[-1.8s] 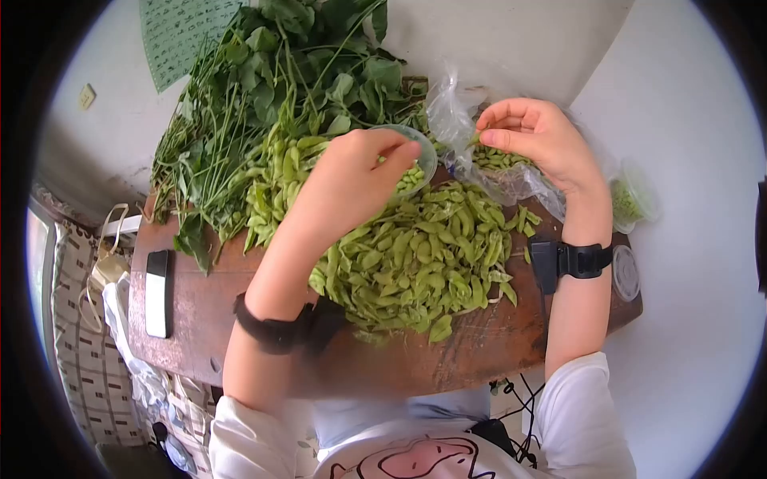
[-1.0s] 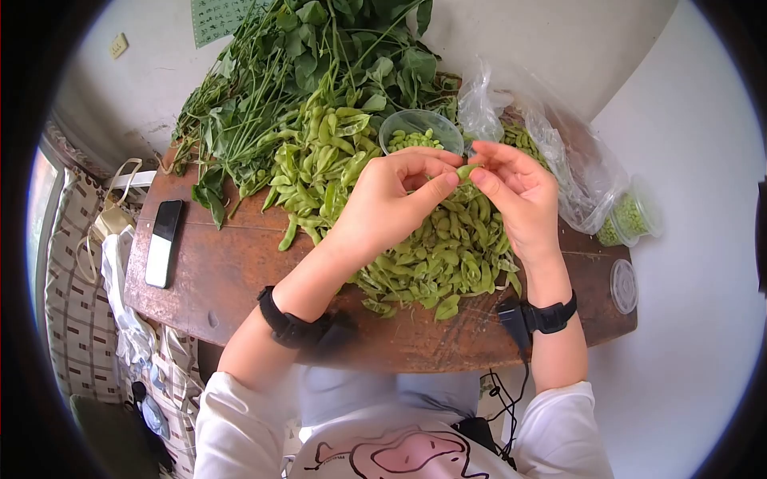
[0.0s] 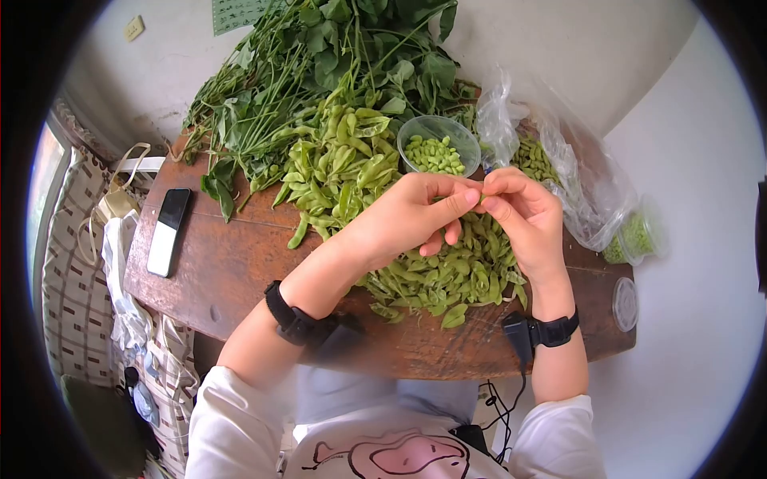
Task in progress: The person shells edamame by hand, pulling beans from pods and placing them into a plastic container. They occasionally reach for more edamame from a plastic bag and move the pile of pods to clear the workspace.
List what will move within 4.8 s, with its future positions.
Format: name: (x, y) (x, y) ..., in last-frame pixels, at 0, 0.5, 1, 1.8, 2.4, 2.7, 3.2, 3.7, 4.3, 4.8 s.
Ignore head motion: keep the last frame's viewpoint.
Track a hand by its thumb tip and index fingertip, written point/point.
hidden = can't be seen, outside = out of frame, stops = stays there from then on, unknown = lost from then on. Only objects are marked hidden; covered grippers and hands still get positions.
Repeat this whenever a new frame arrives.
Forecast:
green edamame pod: (481, 198) (483, 207) (484, 195) (482, 198) (482, 198) (446, 159) hidden hidden hidden hidden
left hand: (478, 188)/(484, 195) (486, 203)/(493, 217) (482, 193)/(473, 214) (476, 197)/(484, 205) (465, 195)/(462, 185) (437, 165)/(433, 150) (428, 167)/(424, 158) (422, 163)/(420, 132) (411, 149)/(410, 120) (412, 157)/(405, 114)
right hand: (484, 202)/(482, 191) (482, 214)/(477, 195) (482, 203)/(494, 150) (483, 202)/(491, 148) (482, 202)/(481, 177) (495, 186)/(495, 167) (471, 206)/(474, 198) (517, 140)/(523, 127) (539, 152)/(551, 150) (547, 145)/(547, 148)

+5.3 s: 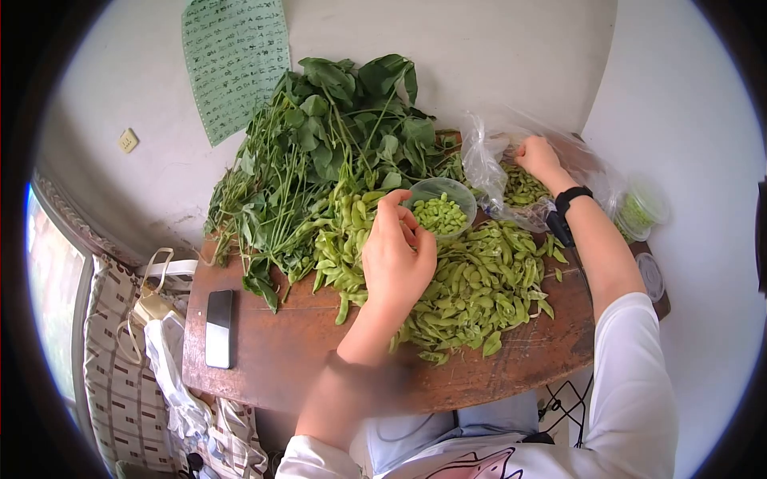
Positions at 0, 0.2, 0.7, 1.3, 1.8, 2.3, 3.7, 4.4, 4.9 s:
green edamame pod: hidden (512, 149) (478, 229) (483, 260) (483, 272) (480, 252) (475, 260) (427, 234) (437, 226)
left hand: (415, 231)/(405, 197) (422, 226)/(412, 198) (472, 232)/(472, 234) (478, 265)/(476, 278) (479, 276)/(490, 268) (475, 259)/(478, 243) (462, 259)/(454, 221) (424, 240)/(429, 227) (431, 229)/(433, 222)
right hand: (519, 160)/(519, 155) (516, 151)/(520, 147) (483, 236)/(475, 223) (485, 270)/(479, 252) (479, 278)/(462, 259) (482, 257)/(479, 205) (479, 268)/(476, 254) (503, 221)/(504, 204) (447, 224)/(438, 216)

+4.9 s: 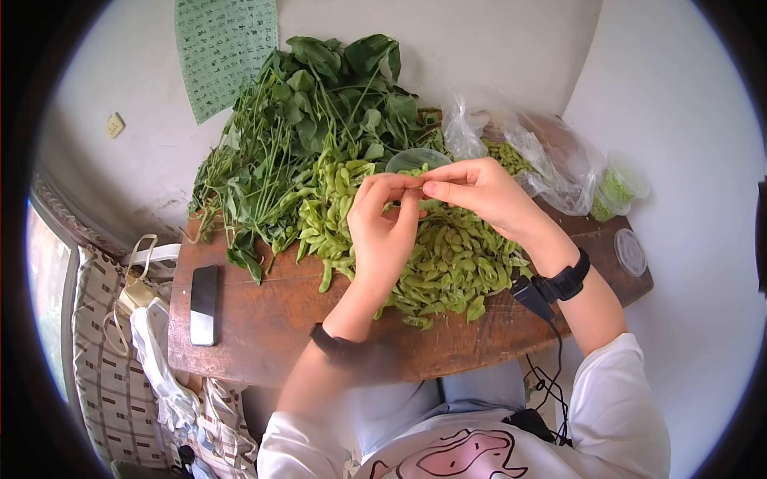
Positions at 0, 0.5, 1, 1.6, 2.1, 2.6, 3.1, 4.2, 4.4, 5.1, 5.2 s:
green edamame pod: (419, 187) (384, 175) (371, 184) (438, 192) (305, 166) hidden hidden hidden hidden hidden hidden
green edamame pod: hidden hidden hidden hidden hidden hidden hidden (457, 206) (462, 214) (470, 227) (469, 227)
left hand: (414, 189)/(415, 183) (386, 182)/(372, 156) (370, 190)/(371, 173) (432, 199)/(427, 190) (310, 169)/(308, 168) (333, 175)/(319, 160) (332, 180)/(313, 157) (447, 210)/(449, 213) (455, 217)/(458, 223) (459, 230)/(462, 242) (460, 229)/(463, 239)
right hand: (429, 184)/(420, 178) (417, 174)/(412, 167) (435, 190)/(435, 182) (447, 198)/(444, 189) (507, 157)/(497, 151) (495, 132)/(496, 132) (492, 142)/(495, 138) (460, 214)/(451, 175) (465, 224)/(455, 178) (467, 241)/(460, 186) (468, 239)/(460, 185)

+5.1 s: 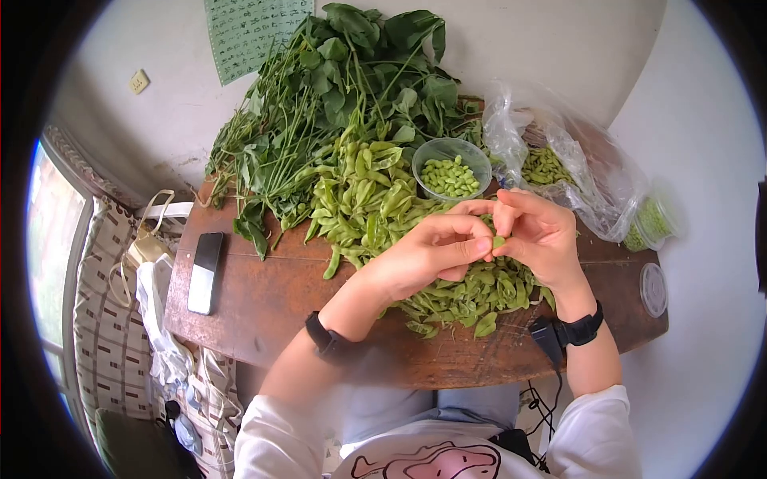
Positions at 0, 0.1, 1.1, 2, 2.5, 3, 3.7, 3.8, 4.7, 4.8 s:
green edamame pod: (497, 243) (497, 242) (485, 213) (480, 216) (473, 213) (394, 148) hidden hidden hidden hidden
green edamame pod: hidden hidden hidden hidden hidden hidden (550, 169) (533, 167) (485, 225) (486, 226)
left hand: (485, 244)/(486, 258) (486, 242)/(487, 254) (463, 220)/(466, 213) (458, 218)/(468, 208) (462, 220)/(460, 211) (399, 166)/(387, 162) (394, 167)/(382, 138) (428, 178)/(423, 152) (485, 226)/(490, 223) (484, 229)/(490, 225)
right hand: (491, 257)/(495, 194) (492, 255)/(495, 193) (492, 223)/(501, 217) (488, 229)/(492, 217) (484, 223)/(483, 212) (487, 168)/(484, 137) (548, 173)/(549, 168) (537, 171)/(539, 163) (500, 245)/(499, 225) (501, 239)/(500, 226)

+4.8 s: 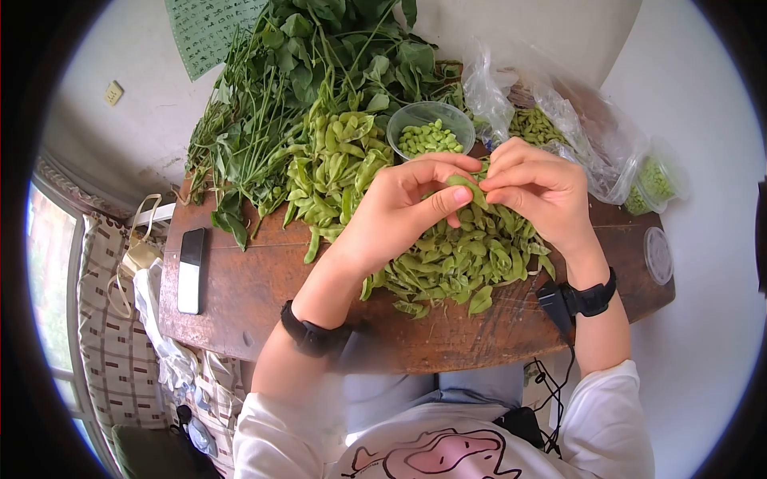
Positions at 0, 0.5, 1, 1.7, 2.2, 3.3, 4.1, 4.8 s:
green edamame pod: (469, 190) (482, 217) (468, 175) (466, 184) (462, 183) (454, 172) (463, 181) (471, 179)
left hand: (467, 194)/(474, 189) (485, 223)/(492, 212) (464, 190)/(470, 162) (452, 193)/(447, 178) (447, 194)/(441, 179) (455, 180)/(443, 134) (454, 194)/(456, 164) (458, 189)/(458, 151)
right hand: (487, 204)/(485, 189) (522, 153)/(518, 142) (486, 186)/(491, 171) (487, 186)/(491, 178) (479, 191)/(480, 179) (468, 191)/(476, 181) (473, 198)/(482, 199) (484, 190)/(494, 198)

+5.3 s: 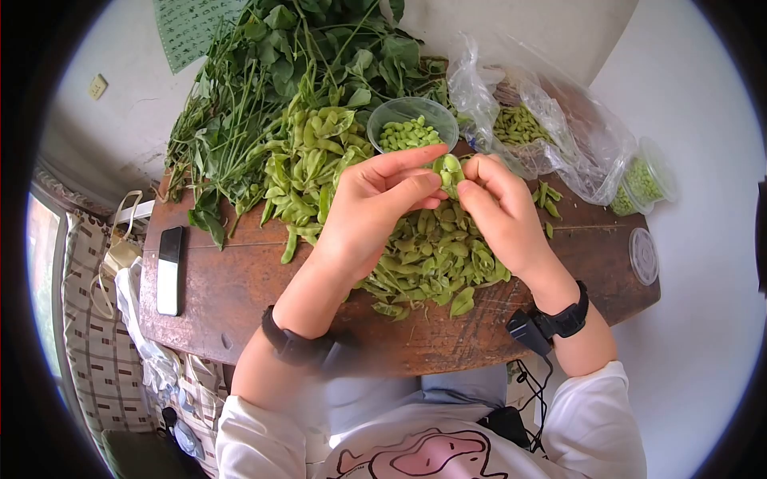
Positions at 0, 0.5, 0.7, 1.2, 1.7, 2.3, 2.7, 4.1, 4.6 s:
clear plastic bag of edamame: (535, 122) (535, 122) (535, 122) (535, 122) (535, 122) (535, 122) (535, 122) (536, 113) (550, 117)
green edamame pod: (451, 174) (439, 165) (423, 167) (406, 138) (405, 142) (413, 151) (399, 152) hidden hidden
left hand: (432, 177)/(441, 151) (425, 178)/(428, 151) (411, 174)/(416, 150) (398, 153)/(401, 131) (404, 157)/(395, 129) (408, 162)/(395, 135) (403, 155)/(401, 140) (313, 119)/(292, 99) (350, 122)/(337, 122)
right hand: (459, 190)/(466, 188) (451, 191)/(450, 174) (441, 183)/(443, 168) (417, 131)/(414, 113) (432, 158)/(428, 141) (428, 160)/(427, 146) (453, 135)/(445, 103) (570, 103)/(565, 104) (656, 95)/(649, 94)

